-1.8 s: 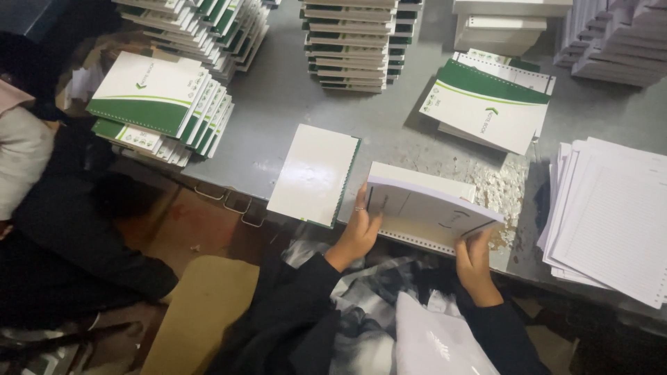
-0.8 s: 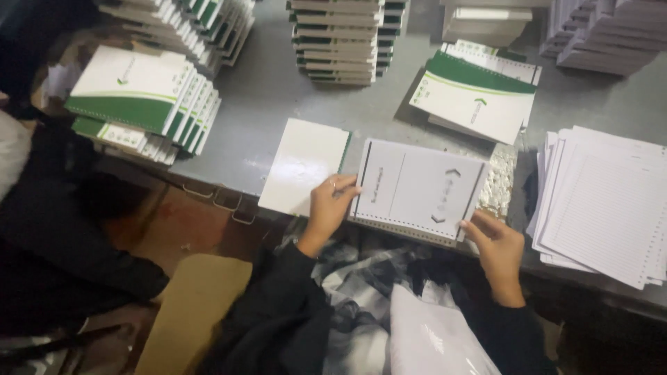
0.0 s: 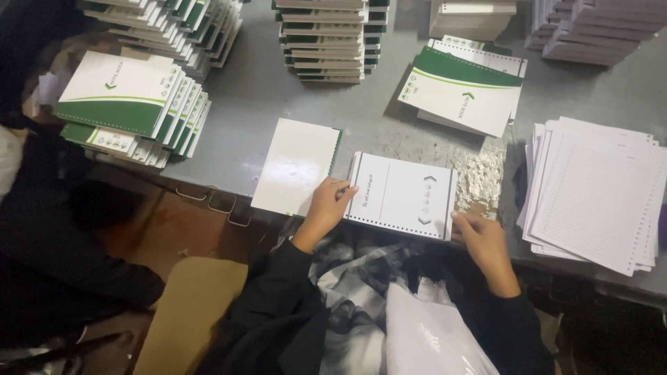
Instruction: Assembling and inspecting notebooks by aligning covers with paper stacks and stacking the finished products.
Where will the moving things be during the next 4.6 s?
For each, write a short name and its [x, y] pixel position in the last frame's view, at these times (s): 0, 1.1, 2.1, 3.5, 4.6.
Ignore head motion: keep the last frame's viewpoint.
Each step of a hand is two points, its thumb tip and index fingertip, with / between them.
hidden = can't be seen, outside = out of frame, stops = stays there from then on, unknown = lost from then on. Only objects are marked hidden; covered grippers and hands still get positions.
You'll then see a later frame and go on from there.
green and white notebook cover: [297, 167] [297, 167] [283, 161] [404, 189] [399, 192]
left hand: [355, 187]/[349, 183] [353, 188]/[350, 181] [269, 186]/[269, 169] [349, 193]/[346, 178] [348, 196]/[344, 180]
right hand: [448, 212]/[453, 215] [443, 224]/[450, 219] [433, 234]/[424, 225] [448, 198]/[461, 179] [444, 202]/[457, 181]

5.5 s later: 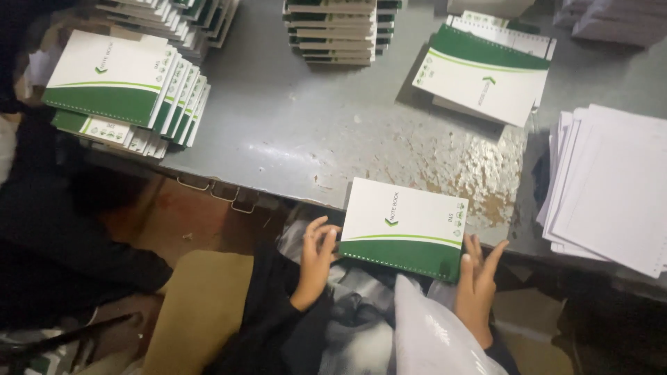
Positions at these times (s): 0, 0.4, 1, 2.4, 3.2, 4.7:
green and white notebook cover: [403, 228] [406, 239] [422, 194] [273, 250] [79, 89] [96, 85]
left hand: [333, 233]/[330, 218] [361, 241]/[359, 227] [367, 190]/[361, 170] [216, 226]/[235, 211] [17, 158]/[76, 151] [81, 157]/[92, 154]
right hand: [469, 255]/[508, 240] [444, 269]/[450, 255] [460, 212]/[472, 196] [292, 165]/[276, 194] [122, 90]/[145, 78] [434, 117]/[454, 87]

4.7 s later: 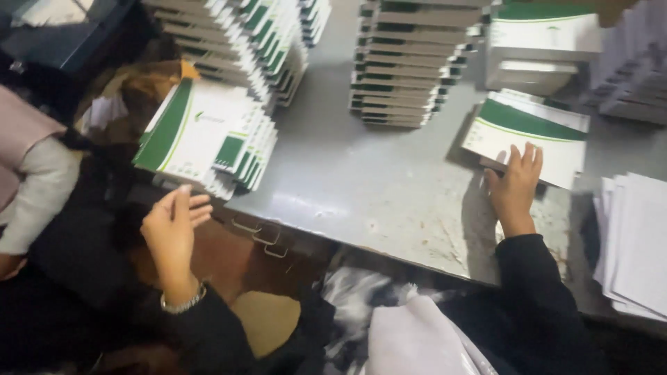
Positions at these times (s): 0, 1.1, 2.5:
green and white unbound notebook: [526, 143] [541, 135] [522, 288]
left hand: [190, 190]/[195, 188] [373, 256]/[380, 248] [471, 282]/[471, 269]
right hand: [487, 172]/[509, 147] [492, 147]/[492, 136] [559, 308]/[539, 286]

